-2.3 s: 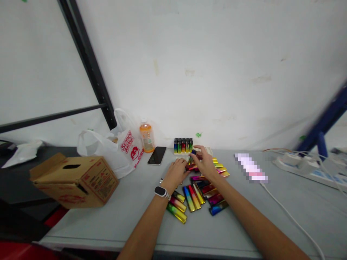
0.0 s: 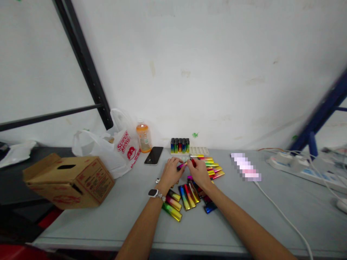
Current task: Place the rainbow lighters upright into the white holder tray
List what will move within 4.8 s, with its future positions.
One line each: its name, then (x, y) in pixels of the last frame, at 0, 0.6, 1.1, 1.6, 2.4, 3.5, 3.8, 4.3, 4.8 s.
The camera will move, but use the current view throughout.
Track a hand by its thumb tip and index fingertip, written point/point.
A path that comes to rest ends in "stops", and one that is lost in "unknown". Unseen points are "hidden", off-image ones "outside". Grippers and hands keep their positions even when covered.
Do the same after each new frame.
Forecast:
red rainbow lighter: (194, 162) (194, 163) (193, 162) (189, 158) (182, 147) hidden hidden hidden hidden
magenta rainbow lighter: (182, 166) (183, 166) (182, 166) (182, 167) (182, 168) (190, 161) (194, 159) stops
red-gold rainbow lighter: hidden hidden hidden hidden hidden hidden hidden (172, 181) (181, 170)
left hand: (185, 165)/(184, 164) (184, 169)/(184, 165) (183, 168)/(184, 165) (181, 168)/(184, 166) (181, 172)/(178, 170) (187, 165)/(185, 159) (185, 167)/(184, 166) (176, 177)/(175, 173) (182, 173)/(181, 170)
right hand: (188, 160)/(191, 169) (187, 160)/(192, 170) (186, 161)/(189, 163) (184, 159)/(181, 149) (178, 147)/(176, 146) (188, 159)/(190, 167) (191, 158)/(193, 164) stops

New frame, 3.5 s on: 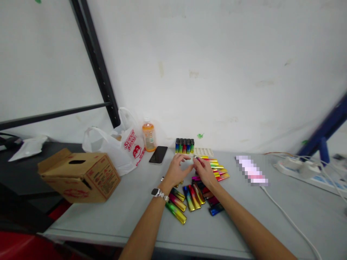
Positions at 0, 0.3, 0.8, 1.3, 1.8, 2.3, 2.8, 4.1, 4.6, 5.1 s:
magenta rainbow lighter: (196, 161) (200, 160) (200, 160) (200, 160) (198, 150) (193, 148) (193, 148) hidden hidden hidden
red-gold rainbow lighter: hidden hidden (177, 180) (185, 171) (186, 171) (186, 169) (183, 163) hidden hidden (209, 158)
left hand: (192, 165)/(191, 160) (190, 167)/(189, 166) (181, 177)/(180, 173) (187, 173)/(186, 171) (185, 173)/(185, 171) (187, 171)/(186, 170) (188, 161)/(186, 164) (202, 163)/(204, 163) (202, 171)/(204, 169) (199, 172)/(201, 170)
right hand: (193, 159)/(196, 168) (196, 158)/(198, 165) (197, 157)/(198, 165) (196, 158)/(197, 164) (196, 151)/(194, 147) (192, 147)/(192, 146) (193, 145)/(192, 146) unknown

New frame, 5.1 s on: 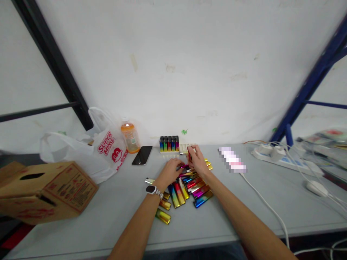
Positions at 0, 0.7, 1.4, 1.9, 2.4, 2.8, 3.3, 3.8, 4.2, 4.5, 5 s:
red-gold rainbow lighter: (190, 154) (181, 142) stops
magenta-gold rainbow lighter: (183, 166) (183, 165) (182, 163) (175, 158) (181, 155) (191, 156) (191, 156) (189, 155) (191, 149) (185, 140) (183, 141)
magenta-gold rainbow lighter: (182, 175) (182, 175) (182, 175) (182, 175) (182, 175) (182, 175) (185, 174) (185, 174) (184, 173) (180, 171) (179, 165)
left hand: (183, 169)/(185, 166) (180, 169)/(181, 167) (180, 164)/(179, 164) (179, 155)/(177, 155) (180, 155)/(179, 148) (183, 167)/(184, 167) (184, 177)/(182, 174) (183, 175)/(180, 174) (183, 175)/(180, 173) (182, 174)/(179, 172) (182, 167)/(180, 166)
right hand: (190, 148)/(189, 151) (181, 138)/(181, 138) (179, 138)/(178, 138) (180, 139)/(179, 137) (182, 152)/(183, 160) (186, 155)/(189, 160) (186, 154)/(189, 160) (185, 156)/(188, 154) (187, 147)/(186, 146) (185, 139)/(185, 138) (184, 138)/(184, 137)

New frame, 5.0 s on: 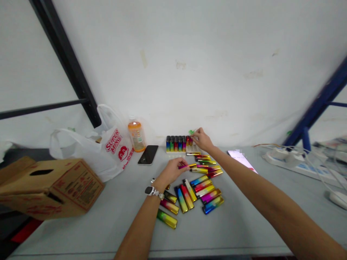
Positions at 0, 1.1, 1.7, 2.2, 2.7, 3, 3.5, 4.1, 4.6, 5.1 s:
magenta-gold rainbow lighter: (188, 166) (191, 160) (204, 156) (204, 156) (202, 152) (203, 145) (195, 140) stops
gold rainbow lighter: (198, 170) hidden (196, 171) (195, 171) (195, 171) (194, 171) (192, 171) (191, 170) (185, 160) (193, 157)
left hand: (191, 168)/(188, 167) (194, 159)/(193, 155) (197, 174)/(196, 170) (194, 174)/(194, 172) (193, 173)/(194, 172) (191, 174)/(191, 173) (188, 175)/(189, 172) (188, 173)/(189, 169) (187, 159)/(186, 153) (193, 160)/(191, 152)
right hand: (192, 138)/(191, 137) (194, 154)/(190, 166) (199, 152)/(201, 163) (197, 154)/(199, 159) (202, 151)/(196, 151) (199, 144)/(198, 143) (196, 139)/(194, 138) (194, 139)/(191, 136) (195, 142)/(193, 135) (192, 153)/(193, 164)

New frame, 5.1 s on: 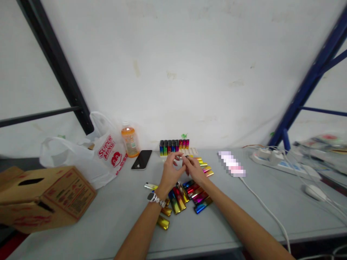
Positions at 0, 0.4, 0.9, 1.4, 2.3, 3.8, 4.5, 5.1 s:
gold rainbow lighter: (184, 160) (191, 161) (191, 160) (192, 158) (191, 144) stops
pink-gold rainbow lighter: (188, 169) (187, 169) (187, 171) (186, 170) (183, 171) (186, 164) (197, 162) (199, 162)
left hand: (184, 163)/(183, 156) (186, 173)/(191, 169) (185, 174)/(188, 171) (182, 173)/(185, 171) (180, 174)/(181, 172) (188, 162)/(187, 159) (189, 166)/(188, 169) (186, 165)/(186, 165)
right hand: (183, 157)/(184, 167) (190, 158)/(191, 164) (191, 159)/(192, 165) (188, 158)/(185, 155) (191, 143)/(190, 142) (188, 154)/(181, 167) (197, 154)/(196, 167) (199, 153)/(196, 166)

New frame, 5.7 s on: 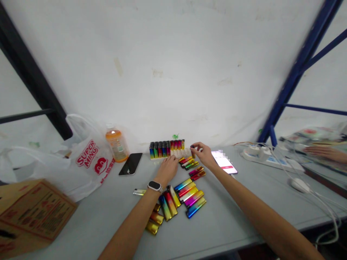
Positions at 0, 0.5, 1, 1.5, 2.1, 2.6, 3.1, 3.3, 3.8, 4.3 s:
pink-gold rainbow lighter: (194, 150) (187, 143) stops
yellow-gold rainbow lighter: (180, 160) (175, 167) (176, 158) (174, 163) (176, 164) (183, 164) (186, 165) (187, 164) (183, 160) (183, 159)
blue-gold rainbow lighter: (183, 185) (183, 185) (183, 185) (183, 185) (183, 185) (183, 185) (183, 185) (180, 187) (179, 181) (177, 179)
left hand: (176, 165)/(180, 163) (169, 172)/(175, 168) (174, 159)/(176, 159) (176, 161)/(174, 157) (178, 163)/(175, 161) (176, 167)/(176, 162) (183, 184)/(180, 181) (186, 189)/(181, 185) (180, 183)/(178, 181) (176, 181)/(174, 178)
right hand: (192, 149)/(192, 147) (188, 143)/(187, 142) (187, 142)/(185, 142) (188, 145)/(185, 140) (179, 151)/(175, 160) (178, 161)/(183, 171) (179, 162)/(185, 173) (181, 161)/(185, 171) (179, 162)/(180, 160) (179, 159)/(176, 157)

